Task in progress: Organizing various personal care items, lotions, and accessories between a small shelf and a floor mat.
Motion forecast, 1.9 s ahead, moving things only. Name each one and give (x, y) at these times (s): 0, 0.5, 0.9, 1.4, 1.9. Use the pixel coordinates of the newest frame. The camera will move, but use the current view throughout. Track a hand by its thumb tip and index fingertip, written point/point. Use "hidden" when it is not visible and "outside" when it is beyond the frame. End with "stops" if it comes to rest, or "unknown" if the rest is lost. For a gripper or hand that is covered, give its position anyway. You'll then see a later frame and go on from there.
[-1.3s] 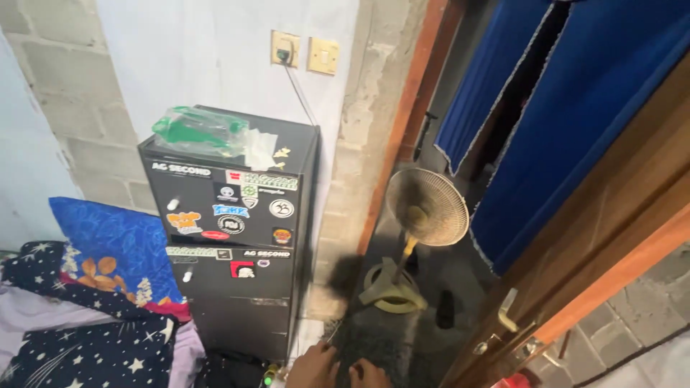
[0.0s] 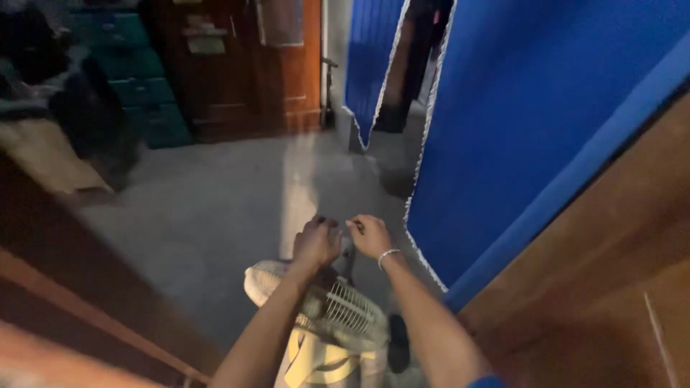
left hand: (339, 234)/(334, 223) (335, 206)/(328, 200) (327, 171)/(321, 169) (382, 125)/(381, 122) (435, 82)/(435, 82)
right hand: (347, 225)/(350, 223) (349, 221)/(351, 222) (339, 174)/(341, 177) (405, 107)/(405, 106) (476, 89)/(483, 96)

